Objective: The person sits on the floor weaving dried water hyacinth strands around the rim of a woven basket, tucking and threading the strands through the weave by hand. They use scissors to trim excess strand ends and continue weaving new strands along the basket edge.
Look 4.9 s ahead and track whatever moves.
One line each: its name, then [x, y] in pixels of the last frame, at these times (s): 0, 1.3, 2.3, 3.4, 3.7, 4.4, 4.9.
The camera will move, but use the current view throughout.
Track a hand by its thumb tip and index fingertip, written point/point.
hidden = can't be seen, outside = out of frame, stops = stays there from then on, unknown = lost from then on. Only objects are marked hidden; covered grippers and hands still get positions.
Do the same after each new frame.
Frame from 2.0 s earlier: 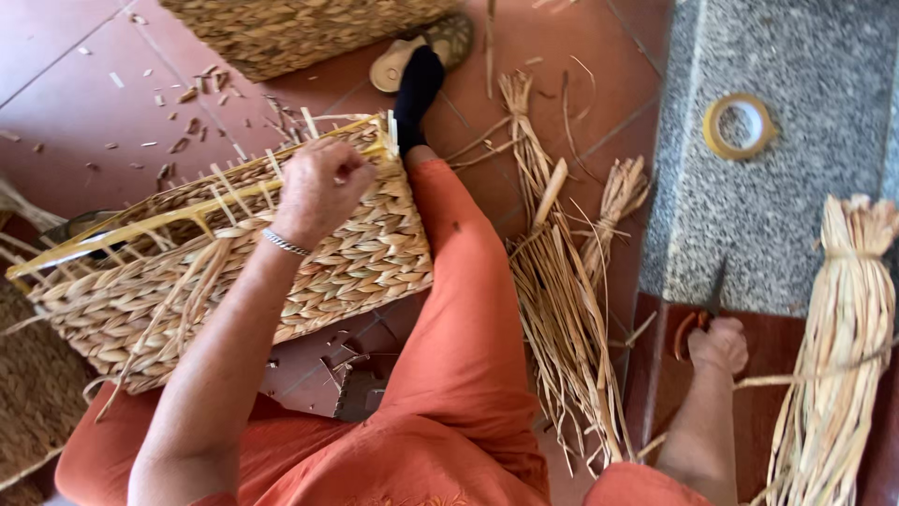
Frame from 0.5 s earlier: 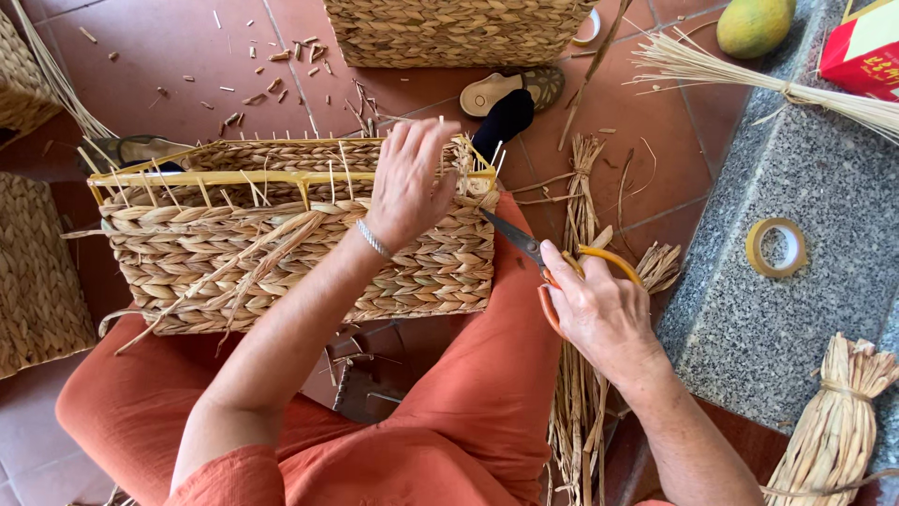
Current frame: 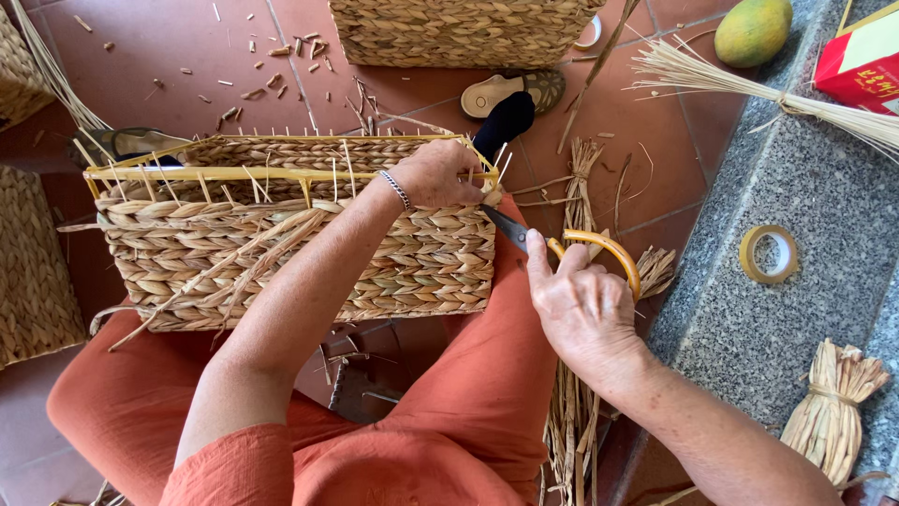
orange-handled scissors: [548, 249] [555, 271] [555, 263] [726, 410] [731, 409] [681, 383] [681, 383]
woven basket with yellow rim: [292, 246] [295, 243] [293, 243] [294, 243] [297, 243] [333, 237] [320, 213]
left hand: [477, 199]/[472, 188] [484, 197]/[473, 202] [472, 205]/[481, 201] [485, 204]/[462, 198] [486, 210]/[463, 201] [194, 204]/[198, 196] [175, 271]/[125, 239]
right hand: [561, 273]/[541, 231] [550, 278]/[540, 245] [545, 273]/[536, 234] [687, 393]/[726, 388] [688, 394]/[733, 389] [688, 323]/[702, 320] [506, 180]/[528, 152]

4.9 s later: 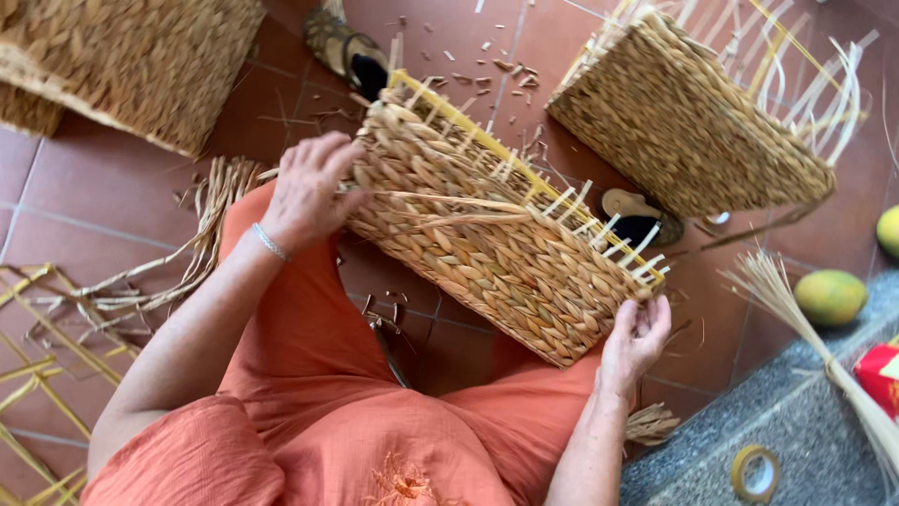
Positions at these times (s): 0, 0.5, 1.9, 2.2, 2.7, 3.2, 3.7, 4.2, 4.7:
woven basket with yellow rim: [499, 232] [499, 230] [548, 222] [540, 225] [498, 247] [509, 256] stops
dried water hyacinth strand: hidden hidden [214, 210] [204, 179] [242, 209] [325, 222] [315, 208] [333, 207] [333, 209]
left hand: [365, 194]/[359, 149] [377, 195]/[364, 159] [220, 209]/[216, 203] [218, 180]/[212, 172] [402, 218]/[401, 206] [440, 231]/[447, 215] [464, 267]/[473, 252] [485, 226]/[504, 204] [509, 211]/[509, 200]
right hand: [630, 302]/[657, 294] [646, 282]/[654, 269] [660, 271]/[680, 275] [657, 279]/[677, 282] [627, 285]/[640, 276] [536, 242]/[536, 231] [533, 233]/[526, 224] [522, 243]/[525, 226] [530, 237]/[533, 223]

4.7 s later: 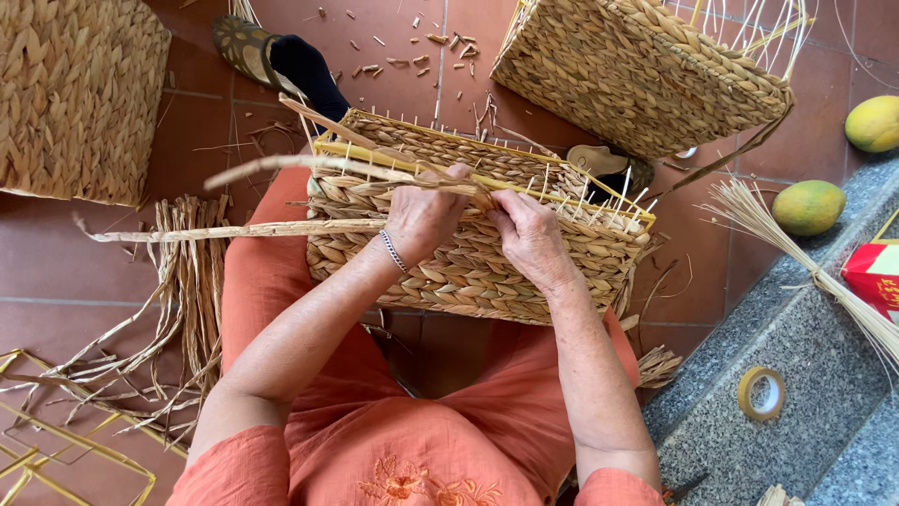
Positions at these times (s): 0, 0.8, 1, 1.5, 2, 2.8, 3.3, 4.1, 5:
dried water hyacinth strand: [281, 229] [265, 239] [264, 238] [263, 238] [269, 238] [267, 233] [236, 178] [233, 154] [219, 218]
left hand: [464, 191]/[462, 179] [410, 203]/[429, 169] [421, 200]/[433, 177] [426, 204]/[434, 180] [428, 240]/[440, 210] [422, 239]/[428, 223] [443, 238]/[449, 215] [452, 227]/[450, 218] [397, 229]/[406, 201]
right hand: [491, 213]/[491, 198] [467, 215]/[473, 209] [471, 210]/[476, 207] [474, 209]/[478, 205] [477, 204]/[483, 207] [473, 229]/[460, 202] [476, 215]/[478, 202] [473, 210]/[471, 198] [459, 194]/[465, 195]

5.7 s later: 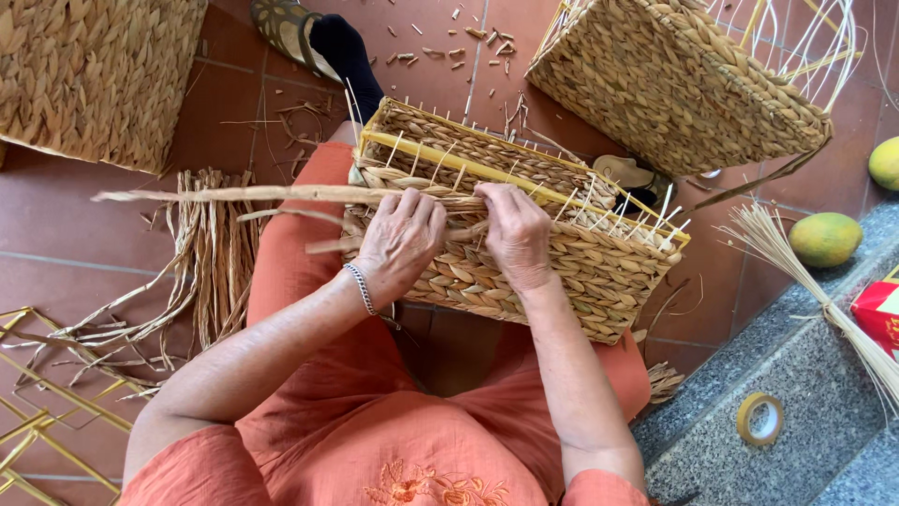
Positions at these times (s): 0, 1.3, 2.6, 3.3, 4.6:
dried water hyacinth strand: [288, 193] [297, 205] [292, 186] [342, 74] [229, 154]
left hand: [434, 241]/[432, 217] [440, 216]/[458, 184] [421, 211]/[427, 195] [454, 188]/[450, 185] [410, 214]/[410, 187]
right hand: [487, 195]/[478, 187] [483, 197]/[478, 186] [478, 207]/[464, 185] [481, 191]/[480, 178] [458, 168]/[449, 163]

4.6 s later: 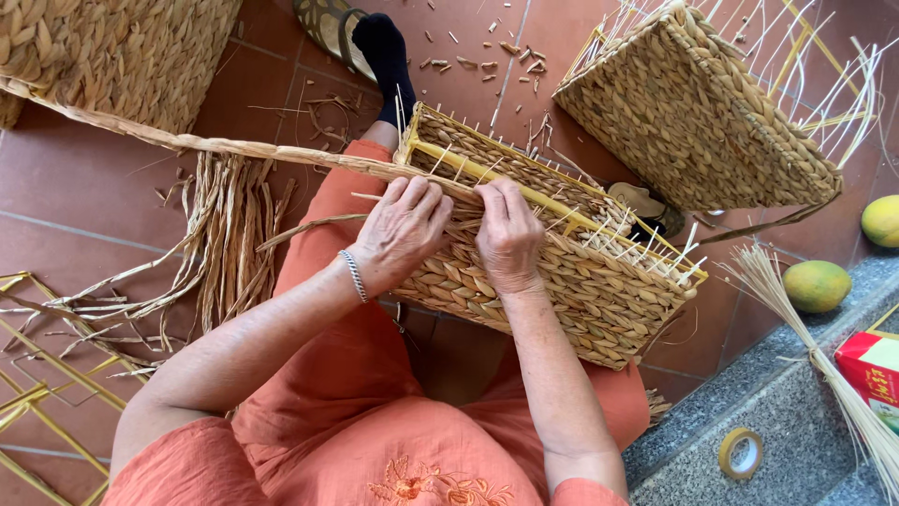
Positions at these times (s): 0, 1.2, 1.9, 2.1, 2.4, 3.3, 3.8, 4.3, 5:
woven basket with yellow rim: [531, 250] [530, 244] [510, 227] [502, 223] [493, 212] [490, 208] [492, 213] [514, 230] [521, 246]
dried water hyacinth strand: [274, 152] [300, 222] [287, 221] [357, 223] [362, 229] [358, 232] [357, 234] [345, 261] [223, 278]
dried water hyacinth strand: hidden hidden hidden hidden hidden [203, 186] [172, 174] [115, 161] [280, 206]
left hand: [443, 230]/[447, 205] [459, 233]/[475, 218] [415, 170]/[400, 166] [342, 51]/[338, 57] [218, 116]/[220, 113] [224, 177]/[217, 177] [193, 151]/[198, 150] [243, 150]/[247, 131] [424, 229]/[436, 204]
right hand: [493, 189]/[486, 184] [480, 193]/[479, 182] [490, 165]/[494, 164] [490, 163]/[496, 164] [493, 164]/[499, 169] [493, 162]/[498, 164] [491, 162]/[495, 162] [478, 170]/[481, 159] [451, 221]/[456, 203]

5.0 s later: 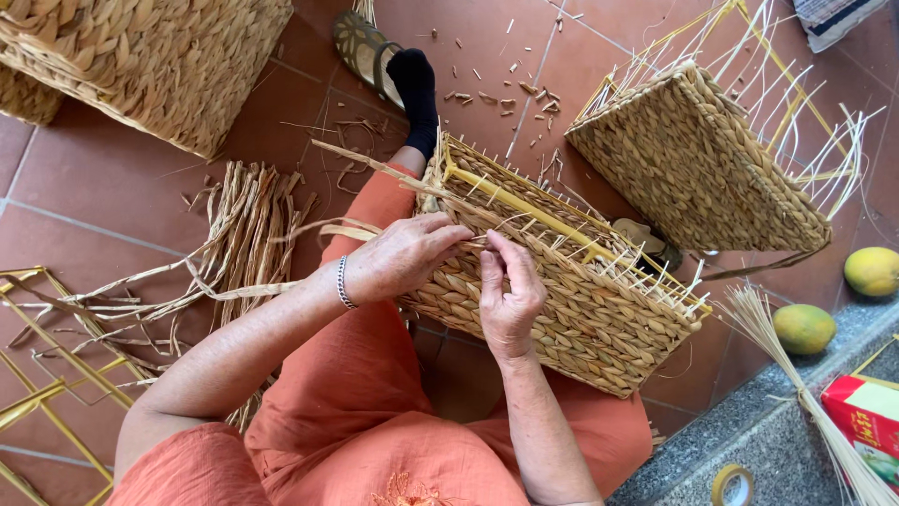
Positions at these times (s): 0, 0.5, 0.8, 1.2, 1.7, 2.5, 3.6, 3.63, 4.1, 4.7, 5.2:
dried water hyacinth strand: [267, 290] [258, 292] [266, 290] [273, 292] [290, 272] [344, 225] [389, 247] [388, 246] [316, 209] [334, 122] [310, 185]
dried water hyacinth strand: [326, 225] [337, 198] [344, 185] [337, 208] [355, 191] [309, 111] [329, 193] [328, 193] [322, 149] [355, 74] [347, 72]
left hand: [455, 255]/[469, 233] [460, 220]/[465, 210] [487, 228]/[494, 218] [489, 234]/[494, 224] [436, 254]/[442, 242] [473, 215]/[476, 209] [432, 203]/[424, 200] [434, 200]/[427, 197] [432, 239]/[430, 214] [445, 236]/[469, 213] [463, 196]/[460, 191]
right hand: [484, 250]/[490, 234] [511, 232]/[519, 220] [503, 235]/[509, 234] [506, 224]/[513, 220] [501, 215]/[494, 204] [499, 220]/[504, 214] [489, 208]/[491, 208] [490, 206]/[493, 207] [482, 203]/[476, 190] [476, 202]/[484, 197] [484, 204]/[485, 192]

